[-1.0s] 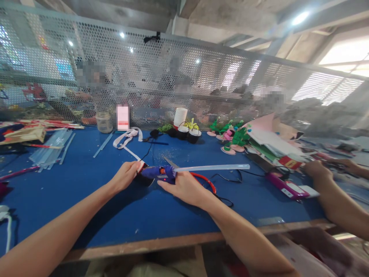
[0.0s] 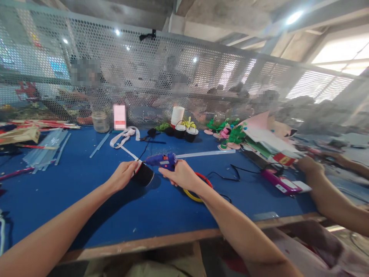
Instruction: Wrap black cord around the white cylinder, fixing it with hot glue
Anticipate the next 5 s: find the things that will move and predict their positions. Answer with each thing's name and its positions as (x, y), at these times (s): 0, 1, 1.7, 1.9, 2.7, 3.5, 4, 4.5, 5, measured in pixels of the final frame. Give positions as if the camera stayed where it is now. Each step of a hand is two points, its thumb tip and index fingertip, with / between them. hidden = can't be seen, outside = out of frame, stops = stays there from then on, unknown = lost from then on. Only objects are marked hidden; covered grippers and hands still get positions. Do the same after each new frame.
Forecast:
white cup wrapped in black cord: (143, 175) (141, 176) (143, 174) (143, 174) (144, 174) (149, 179) stops
blue hot glue gun: (164, 161) (158, 174) (163, 160) (170, 153) hidden (187, 156) stops
black cord: (144, 150) (144, 150) (144, 150) (144, 150) (144, 150) (154, 159) (154, 159) (152, 155) (151, 153)
left hand: (139, 162)/(138, 173) (138, 161)/(136, 173) (139, 161)/(138, 172) (138, 161)/(137, 172) (139, 162)/(136, 174) (147, 165)/(146, 177) (147, 168)/(144, 180) (146, 168)/(140, 180) (145, 169)/(139, 182)
right hand: (161, 169)/(167, 177) (157, 180)/(157, 180) (160, 168)/(166, 175) (166, 160)/(169, 162) (166, 148)/(169, 155) (156, 150)/(157, 155) (154, 153)/(156, 157) (153, 156)/(155, 161) (151, 159)/(153, 164)

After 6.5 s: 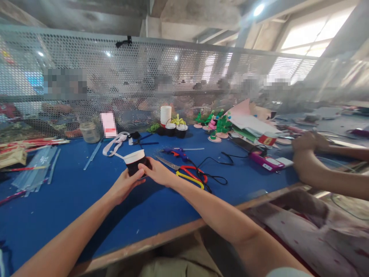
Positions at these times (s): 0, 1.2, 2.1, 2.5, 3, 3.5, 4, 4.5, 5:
white cup wrapped in black cord: (135, 162) (131, 160) (125, 156) (125, 156) (126, 157) (127, 159) (126, 159) (128, 160) (129, 161)
red and yellow scissors: (184, 172) (183, 173) (172, 163) (161, 151) (158, 167) stops
left hand: (144, 168)/(146, 162) (139, 167)/(136, 159) (125, 157)/(127, 154) (127, 158)/(128, 155) (130, 161)/(127, 156) (133, 163)/(127, 158) (132, 163)/(127, 158) (125, 157)/(128, 158) (129, 159)/(130, 158)
right hand: (138, 164)/(138, 161) (186, 174)/(186, 171) (171, 164)/(167, 166) (154, 156)/(152, 145) (149, 178)/(154, 161) (149, 174)/(154, 164) stops

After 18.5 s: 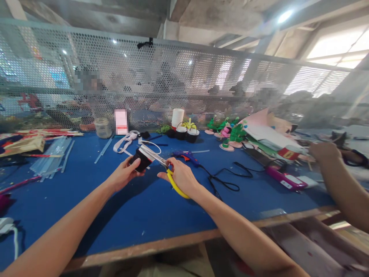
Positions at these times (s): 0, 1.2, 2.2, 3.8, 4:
thin white cup rim strip: (157, 146) (157, 151) (157, 156) (163, 151) (158, 160)
left hand: (142, 159)/(144, 158) (141, 160)/(143, 156) (142, 161)/(143, 156) (140, 158)/(144, 156) (134, 153)/(142, 157)

